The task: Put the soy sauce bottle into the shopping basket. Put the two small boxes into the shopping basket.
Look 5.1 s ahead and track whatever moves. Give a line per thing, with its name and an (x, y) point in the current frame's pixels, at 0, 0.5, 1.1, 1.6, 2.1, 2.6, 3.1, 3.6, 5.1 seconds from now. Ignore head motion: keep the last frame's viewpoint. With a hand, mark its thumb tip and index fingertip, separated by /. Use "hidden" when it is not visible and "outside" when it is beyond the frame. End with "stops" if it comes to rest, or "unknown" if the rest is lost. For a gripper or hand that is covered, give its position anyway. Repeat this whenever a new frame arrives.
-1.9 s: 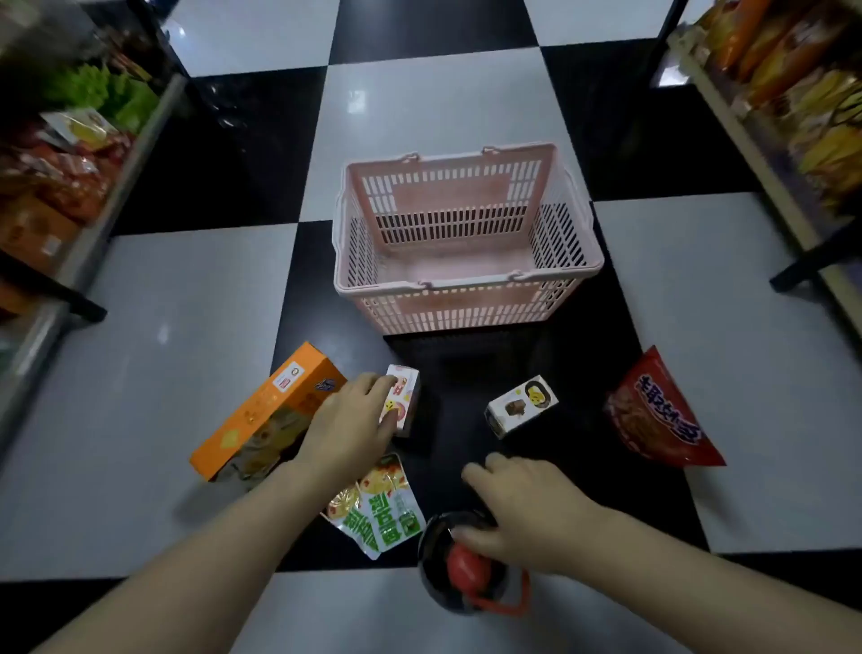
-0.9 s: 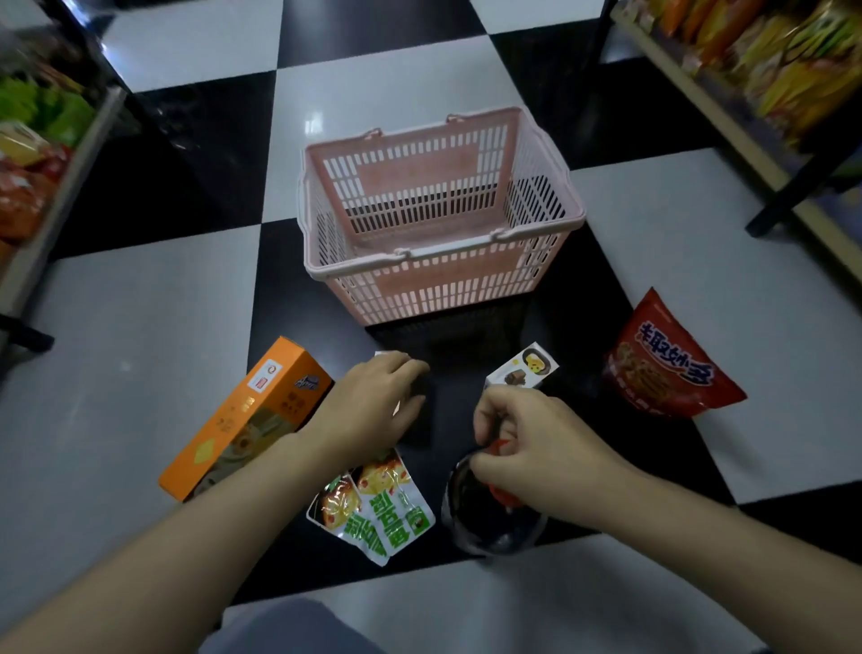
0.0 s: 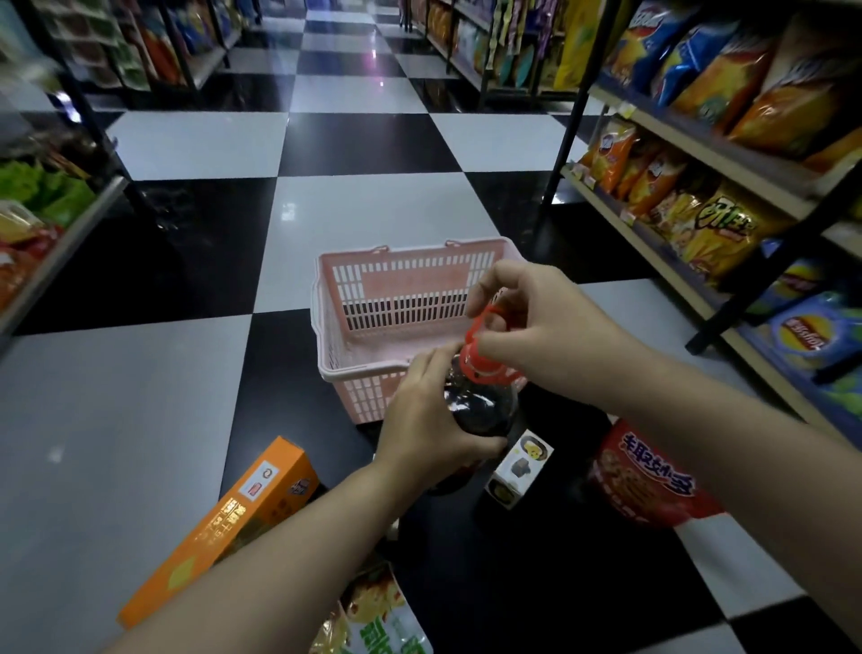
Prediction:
dark bottle with red cap: (480, 405) (468, 203) (447, 250) (432, 297) (376, 336) (364, 349) (357, 336) stops
small white and pink box: (383, 494) (383, 494) (383, 494) (383, 494) (383, 494) (383, 494) (383, 494) (386, 487) (433, 457)
small white box with yellow and brown pictures: (519, 468) (519, 468) (519, 468) (519, 468) (519, 468) (519, 468) (519, 468) (519, 468) (493, 453)
left hand: (506, 441)/(475, 349) (510, 230)/(469, 123) (472, 266)/(449, 203) (449, 311)/(435, 258) (386, 355)/(377, 310) (385, 330)/(362, 292) (338, 341)/(328, 332) (311, 477)/(305, 471) (459, 428)/(439, 417)
right hand: (475, 339)/(464, 321) (443, 32)/outside (442, 153)/(418, 152) (426, 222)/(410, 218) (367, 264)/(353, 267) (370, 294)/(352, 270) (360, 316)/(357, 312) (356, 518)/(410, 452) (486, 444)/(511, 445)

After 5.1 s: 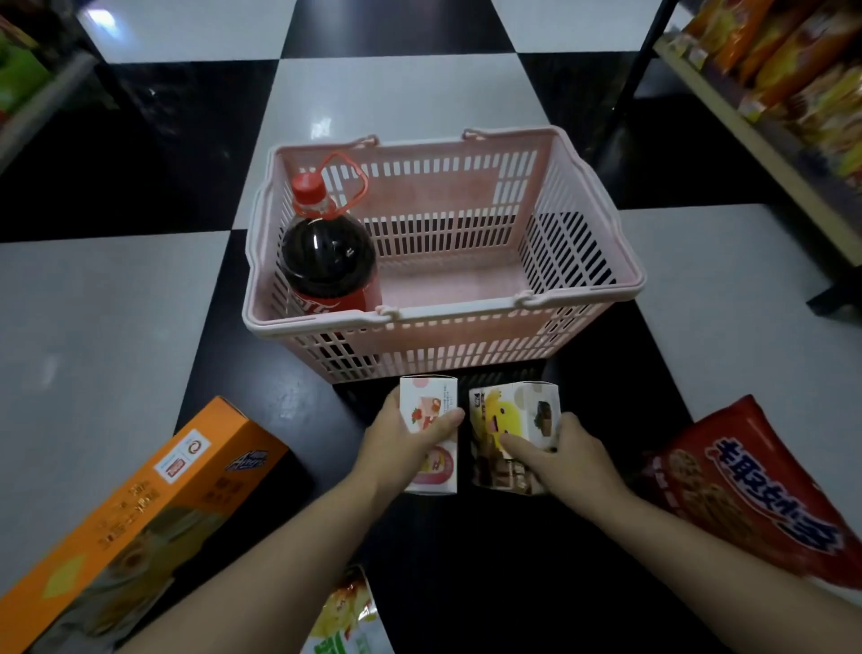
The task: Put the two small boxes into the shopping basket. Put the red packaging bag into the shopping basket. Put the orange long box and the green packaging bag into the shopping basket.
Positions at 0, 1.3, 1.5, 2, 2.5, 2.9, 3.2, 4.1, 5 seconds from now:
small white and pink box: (430, 434) (413, 294) (413, 294) (413, 294) (413, 294) (413, 294) (413, 294) hidden hidden
small white box with yellow and brown pictures: (513, 434) (477, 284) stops
red cookie bag: (754, 496) (754, 496) (754, 496) (754, 496) (766, 407) (599, 52) (417, 249) stops
green and white snack packets: (346, 620) (346, 620) (346, 620) (346, 620) (346, 620) (346, 620) (346, 620) outside outside
left hand: (460, 412)/(435, 390) (429, 269)/(399, 220) (447, 284)/(443, 254) (735, 429)/(737, 389) (638, 381)/(645, 354) (506, 335)/(518, 310) (415, 350)/(429, 328) (223, 489)/(238, 462) (183, 518)/(189, 482)
right hand: (501, 436)/(539, 437) (478, 310)/(505, 251) (511, 327)/(511, 279) (801, 488)/(804, 436) outside (772, 30)/(761, 18) (515, 254)/(512, 246) outside/(312, 561) (267, 632)/(256, 602)

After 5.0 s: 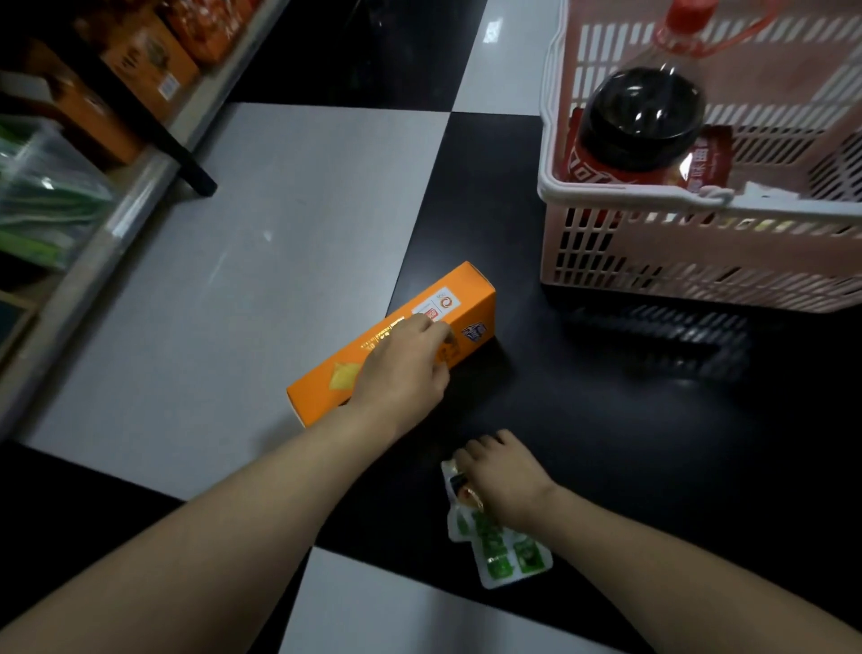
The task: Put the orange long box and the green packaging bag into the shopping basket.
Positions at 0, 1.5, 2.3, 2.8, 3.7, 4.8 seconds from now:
dark bottle with red cap: (642, 119) (642, 119) (642, 119) (642, 119) (642, 119) outside
red cookie bag: (710, 156) (710, 156) (710, 156) (710, 156) (710, 156) outside
long orange box: (384, 345) outside outside (820, 140) (820, 140) outside
green and white snack packets: (493, 533) outside outside outside outside hidden
pink shopping basket: (727, 155) (727, 155) (727, 155) (727, 155) outside outside
left hand: (446, 358)/(449, 329) outside outside (753, 210)/(733, 201) (801, 268)/(798, 261) outside
right hand: (475, 480)/(463, 454) outside outside outside outside outside

